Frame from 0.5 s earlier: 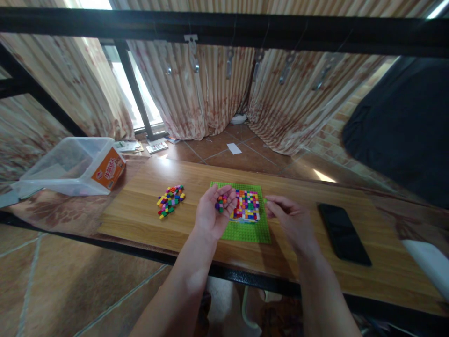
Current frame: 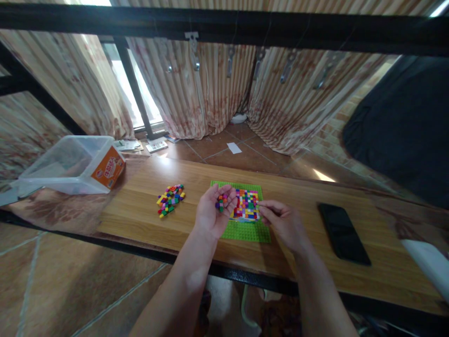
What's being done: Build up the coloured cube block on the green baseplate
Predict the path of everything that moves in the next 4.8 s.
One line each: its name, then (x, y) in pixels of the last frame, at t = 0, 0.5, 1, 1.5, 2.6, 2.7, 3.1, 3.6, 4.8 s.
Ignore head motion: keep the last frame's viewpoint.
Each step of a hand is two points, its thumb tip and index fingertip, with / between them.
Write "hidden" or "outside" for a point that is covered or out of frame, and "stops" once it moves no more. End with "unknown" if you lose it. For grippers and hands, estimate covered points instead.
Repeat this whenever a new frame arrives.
handful of small coloured bricks: (222, 202) (221, 203) (222, 203) (231, 205) (224, 205) stops
left hand: (218, 186)/(228, 187) (217, 186)/(227, 187) (218, 186)/(228, 188) (224, 183)/(241, 188) (225, 189)/(233, 190) (227, 189)/(234, 190) stops
right hand: (258, 208)/(255, 205) (255, 206)/(256, 205) (254, 205)/(263, 209) (261, 199)/(267, 207) (264, 200)/(262, 199) (261, 203)/(256, 202) (250, 209)/(245, 211) (247, 207)/(242, 210) (249, 203)/(253, 193)

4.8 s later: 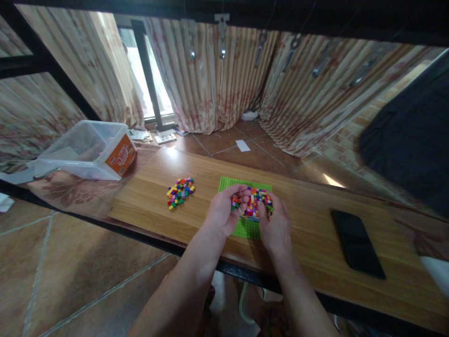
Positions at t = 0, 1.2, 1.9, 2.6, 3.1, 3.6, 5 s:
handful of small coloured bricks: (236, 202) (245, 205) (235, 201) (235, 202) (234, 200) (235, 201) (241, 205)
left hand: (241, 188)/(247, 188) (241, 179)/(259, 189) (235, 184)/(244, 187) (236, 185)/(245, 187) (235, 185)/(244, 187) (236, 185)/(244, 187) (241, 183)/(257, 189)
right hand: (261, 202)/(264, 192) (254, 205)/(247, 200) (269, 207)/(264, 207) (261, 206)/(258, 209) (268, 205)/(267, 207) (261, 201)/(268, 202) (276, 203)/(269, 201)

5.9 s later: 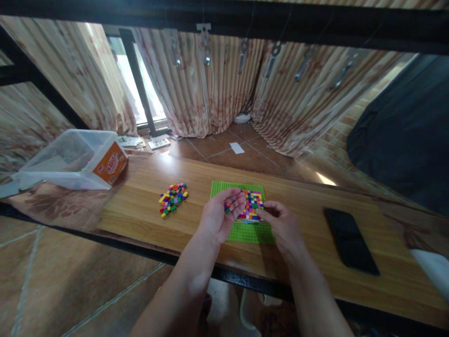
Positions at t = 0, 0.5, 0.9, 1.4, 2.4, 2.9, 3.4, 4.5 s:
handful of small coloured bricks: (228, 208) (230, 210) (235, 211) (242, 212) (227, 210) (226, 211) (228, 211) (240, 208)
left hand: (233, 191)/(239, 192) (235, 193)/(243, 194) (233, 186)/(249, 193) (236, 185)/(257, 193) (229, 187)/(239, 191) (229, 189)/(238, 191) (231, 190)/(240, 192) (235, 184)/(256, 195)
right hand: (255, 208)/(262, 206) (254, 208)/(262, 208) (273, 198)/(275, 207) (250, 212)/(240, 205) (260, 211)/(259, 211) (257, 210)/(262, 207) (256, 209)/(262, 209) (243, 213)/(239, 214)

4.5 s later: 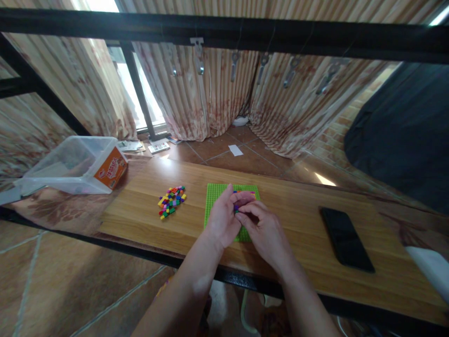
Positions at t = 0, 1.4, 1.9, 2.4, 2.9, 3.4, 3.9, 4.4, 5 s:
left hand: (231, 186)/(251, 195) (242, 191)/(239, 204) (241, 192)/(238, 204) (238, 204)/(243, 208) (240, 209)/(243, 213) (244, 208)/(246, 212) (235, 208)/(241, 208) (240, 207)/(240, 209) (239, 208)/(241, 212)
right hand: (239, 213)/(236, 215) (262, 211)/(259, 211) (257, 211)/(255, 212) (259, 207)/(259, 206) (254, 205)/(255, 206) (255, 204)/(255, 207) (262, 199)/(256, 207) (259, 199)/(255, 208) (255, 201)/(254, 208)

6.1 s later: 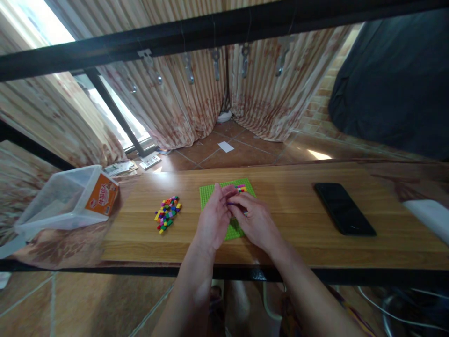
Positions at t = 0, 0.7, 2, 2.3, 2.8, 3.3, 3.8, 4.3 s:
pile of loose coloured bricks: (168, 213) (168, 213) (168, 213) (168, 213) (168, 213) (164, 225) (160, 227) (154, 230)
left hand: (220, 183)/(235, 189) (231, 201)/(234, 204) (233, 202)/(222, 197) (236, 202)/(224, 198) (195, 193)/(189, 186) (184, 199)/(180, 200) (182, 200)/(181, 201) (178, 192)/(177, 192)
right hand: (231, 206)/(224, 207) (237, 200)/(232, 203) (247, 197)/(245, 197) (243, 200)/(247, 189) (242, 202)/(248, 189) (244, 200)/(244, 193) (254, 194)/(250, 192) (249, 199)/(243, 195)

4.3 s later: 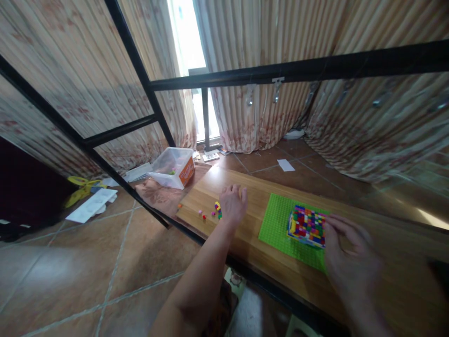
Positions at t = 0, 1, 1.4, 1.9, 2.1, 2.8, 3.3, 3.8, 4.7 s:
pile of loose coloured bricks: (218, 211) (222, 214) (225, 211) (237, 207) (238, 205) (236, 208) stops
small purple brick: hidden hidden hidden hidden (270, 210) (290, 213) (296, 217) hidden hidden
small yellow brick: hidden hidden hidden hidden (270, 216) (284, 208) (291, 212) (273, 217) (295, 225)
left hand: (245, 190)/(242, 189) (180, 207)/(182, 209) (209, 214)/(212, 213) (228, 215)/(233, 202) (235, 211)/(239, 199) (288, 212)/(290, 213) (292, 215)/(294, 217) (272, 211)/(277, 213) (292, 227)/(306, 227)
right hand: (328, 227)/(320, 220) (220, 207)/(221, 201) (222, 211)/(223, 207) (251, 202)/(254, 203) (269, 212)/(270, 208) (293, 212)/(284, 212) (299, 214)/(294, 219) (314, 216)/(309, 217) (305, 221)/(300, 223)

